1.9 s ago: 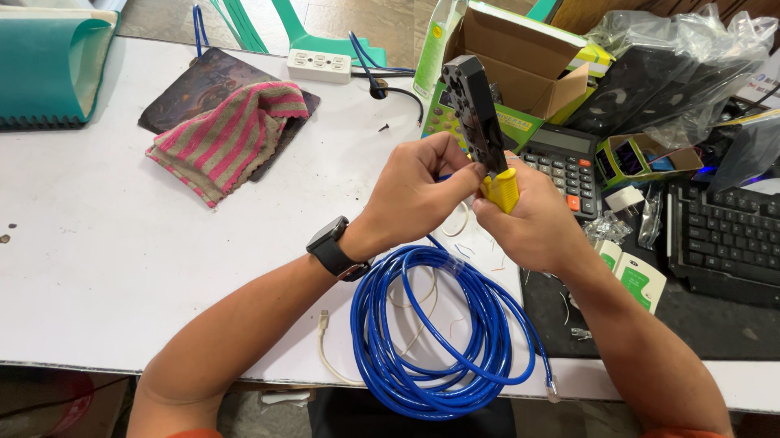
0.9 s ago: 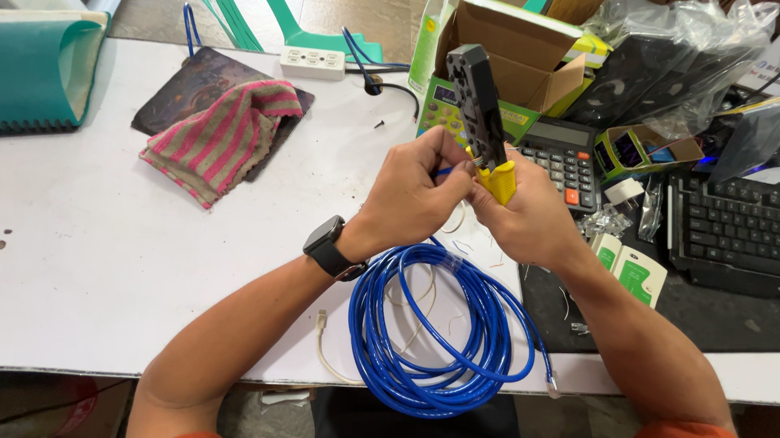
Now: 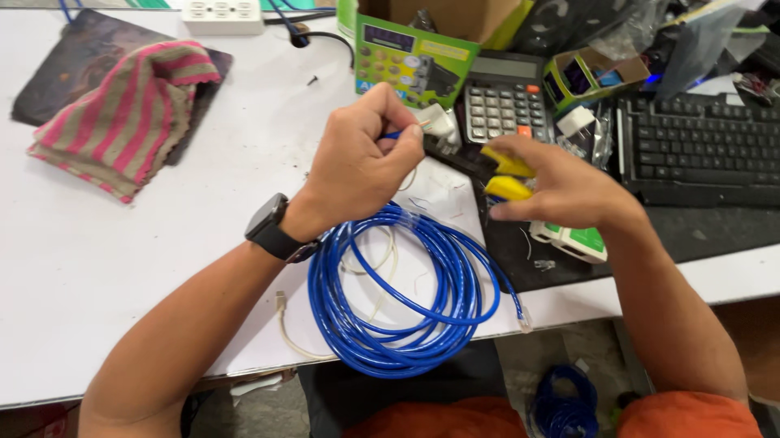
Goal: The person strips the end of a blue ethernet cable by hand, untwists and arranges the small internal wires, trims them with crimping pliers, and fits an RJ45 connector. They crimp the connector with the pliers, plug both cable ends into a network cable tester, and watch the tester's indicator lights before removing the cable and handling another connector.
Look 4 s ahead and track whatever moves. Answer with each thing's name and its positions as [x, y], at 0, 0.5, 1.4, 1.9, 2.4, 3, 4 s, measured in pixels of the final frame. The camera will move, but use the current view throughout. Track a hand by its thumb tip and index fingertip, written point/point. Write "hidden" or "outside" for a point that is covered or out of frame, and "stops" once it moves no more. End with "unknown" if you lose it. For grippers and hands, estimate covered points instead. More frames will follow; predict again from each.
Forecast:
coiled blue ethernet cable: [396, 290] [403, 287] [428, 301] [428, 301] stops
yellow-handled crimping pliers: [481, 168] [489, 206] stops
clear RJ45 connector: [545, 264] [545, 264] [547, 259] [529, 186] [491, 159] [490, 166] [484, 176]
left hand: [418, 129]/[407, 136] [425, 142]/[413, 148] [472, 152]/[459, 157] [467, 156]/[454, 160] [464, 174]/[452, 177] [467, 178]/[454, 179] [469, 181]/[454, 155]
right hand: [492, 216]/[487, 149] [538, 206]/[536, 197] [541, 272]/[534, 258] [529, 183]/[517, 173] [501, 151]/[488, 145] [498, 157]/[479, 149] [492, 172]/[485, 163]

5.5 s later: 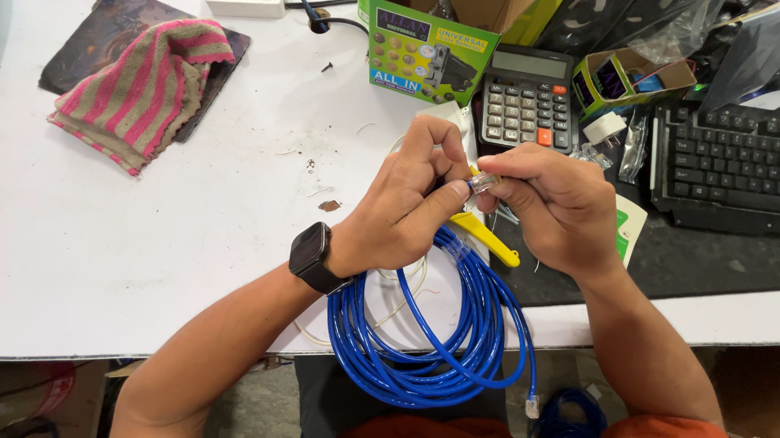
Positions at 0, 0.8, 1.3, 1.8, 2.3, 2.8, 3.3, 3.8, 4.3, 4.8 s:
coiled blue ethernet cable: [418, 319] [419, 317] [419, 317] [420, 318] [425, 329] [451, 315] [449, 316] [442, 322] stops
clear RJ45 connector: [483, 183] [477, 172] [473, 168] [464, 139] [438, 98] [411, 144] [407, 165] [404, 180] stops
left hand: [460, 187]/[455, 156] [455, 158]/[469, 151] [455, 153]/[474, 153] [452, 144]/[454, 141] [425, 109]/[438, 90] [399, 148]/[409, 129] [398, 171]/[403, 154] [400, 185]/[400, 176] [396, 191]/[398, 189] [406, 186]/[405, 176]
right hand: [492, 179]/[485, 166] [490, 173]/[478, 156] [490, 167]/[474, 151] [431, 199]/[438, 135] [435, 151]/[420, 148] [435, 158]/[433, 143] [430, 180]/[429, 160] [422, 185]/[422, 182] [414, 189]/[414, 194] [418, 185]/[416, 186]

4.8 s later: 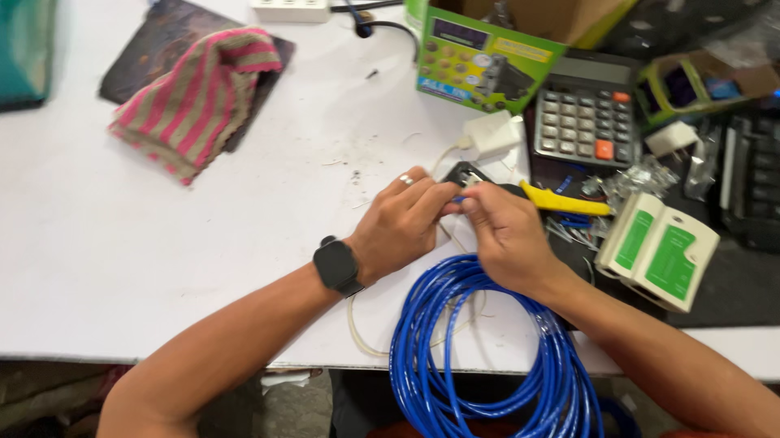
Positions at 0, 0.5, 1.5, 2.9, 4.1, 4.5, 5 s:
clear RJ45 connector: [452, 200] [456, 196] [466, 194] [438, 193] hidden [439, 180] [463, 169]
left hand: [455, 201]/[455, 193] [460, 206]/[458, 186] [480, 221]/[475, 179] [432, 201]/[431, 197] [430, 216]/[432, 213] [446, 189]/[446, 172] [483, 183]/[498, 165]
right hand: [466, 199]/[464, 199] [475, 201]/[469, 192] [468, 218]/[451, 226] [465, 202]/[461, 193] [459, 209]/[460, 209] [463, 185]/[460, 186] [498, 181]/[493, 146]

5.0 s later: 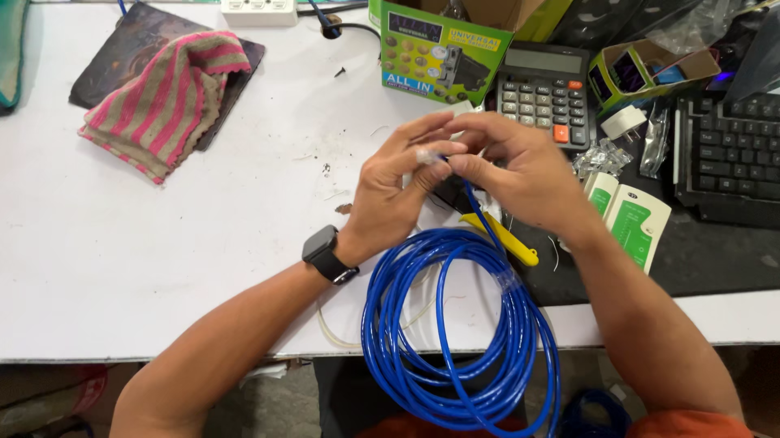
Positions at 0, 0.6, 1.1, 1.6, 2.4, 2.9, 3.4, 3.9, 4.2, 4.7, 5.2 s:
coiled blue ethernet cable: [451, 326] [381, 274] [378, 274] [384, 278] [403, 284] [412, 292] [418, 295] stops
yellow-handled crimping pliers: [485, 217] [472, 201] [484, 178] [436, 181] [419, 189] [415, 192] [424, 161] [434, 161] [447, 156] [456, 155] [462, 155]
clear RJ45 connector: [425, 156] [358, 93] [368, 109] [385, 119] hidden hidden hidden hidden hidden hidden hidden
left hand: [443, 167]/[456, 149] [342, 99]/[349, 89] [354, 115]/[358, 108] [376, 126]/[379, 120] [370, 146]/[369, 156] [360, 140]/[374, 161] [350, 120]/[374, 153] [368, 138]/[379, 164] [378, 148]/[383, 166] [372, 147]/[391, 137] [376, 154]/[396, 133]
right hand: [459, 166]/[453, 134] [481, 260]/[482, 161] [477, 218]/[497, 143] [415, 231]/[444, 128] [422, 224]/[396, 157] [414, 230]/[395, 155] [460, 195]/[465, 106] [461, 180]/[475, 139] [476, 173]/[487, 140] [482, 162]/[501, 133] [487, 146]/[511, 128]

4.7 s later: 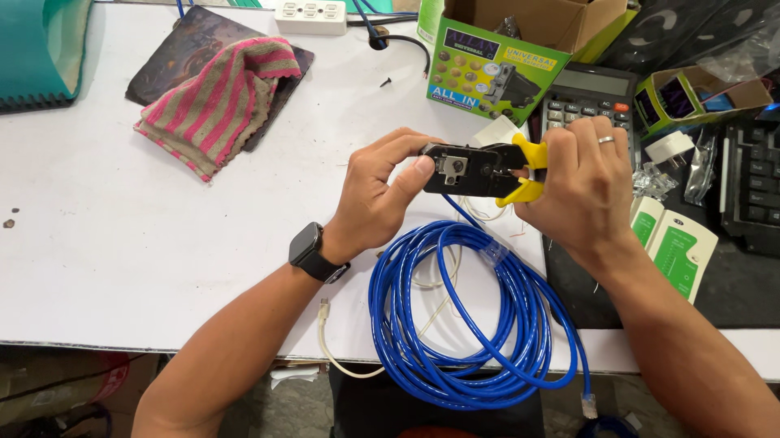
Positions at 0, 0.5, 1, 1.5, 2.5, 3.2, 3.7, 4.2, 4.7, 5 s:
coiled blue ethernet cable: [461, 314] [462, 314] [460, 316] [459, 315] [462, 317] [437, 314] [435, 319] [457, 321] [474, 321] [471, 314]
yellow-handled crimping pliers: [506, 172] [513, 173] [530, 197] [526, 199] [494, 168] [413, 118] [376, 144] [375, 151] stops
clear RJ45 connector: hidden hidden hidden hidden hidden [404, 163] [403, 223] [476, 195] [489, 146] [495, 150]
white and green cable tester: [668, 249] [668, 249] [668, 249] [668, 249] [668, 249] [668, 249] [668, 249] [668, 249] [657, 244] [633, 168]
left hand: [426, 160]/[444, 150] [431, 167]/[450, 147] [434, 198]/[467, 191] [419, 197]/[460, 190] [413, 144]/[442, 170] [362, 156]/[413, 146] [391, 225]/[418, 230] [490, 212]/[503, 211] [499, 162]/[525, 144] [498, 162]/[502, 146]
right hand: [526, 179]/[551, 153] [533, 164]/[563, 148] [530, 170]/[574, 145] [514, 186]/[575, 148] [484, 210]/[512, 138] [400, 169]/[386, 96] [361, 169]/[374, 95] [613, 240]/[635, 161] [635, 287]/[662, 190] [581, 191]/[656, 87]

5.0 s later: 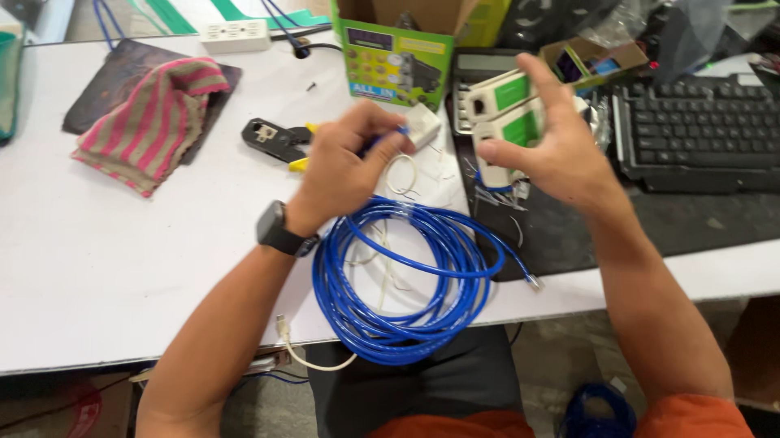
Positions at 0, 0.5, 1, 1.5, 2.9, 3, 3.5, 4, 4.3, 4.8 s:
coiled blue ethernet cable: [402, 280] [401, 282] [400, 282] [402, 283] [395, 277] [395, 277] [400, 286] [343, 249] [343, 249] [347, 237]
clear RJ45 connector: [406, 130] [426, 141] hidden hidden [456, 101] stops
white and green cable tester: [509, 124] [460, 152] [461, 155] [458, 155] [472, 135] [469, 137] [476, 141] [493, 138] stops
left hand: [398, 136]/[400, 122] [410, 149]/[408, 135] [408, 157]/[402, 145] [409, 153]/[401, 146] [281, 254]/[282, 239] [281, 281]/[283, 265] [352, 305]/[386, 250] [261, 185]/[306, 182] [433, 256]/[456, 250] [489, 308]/[498, 303]
right hand: [480, 153]/[524, 55] [443, 171]/[467, 104] [443, 177]/[468, 113] [434, 182]/[475, 109] [456, 146]/[494, 88] [452, 141]/[490, 90] [453, 146]/[490, 86] [478, 132]/[505, 94] [474, 130]/[504, 89] [497, 111]/[508, 90]

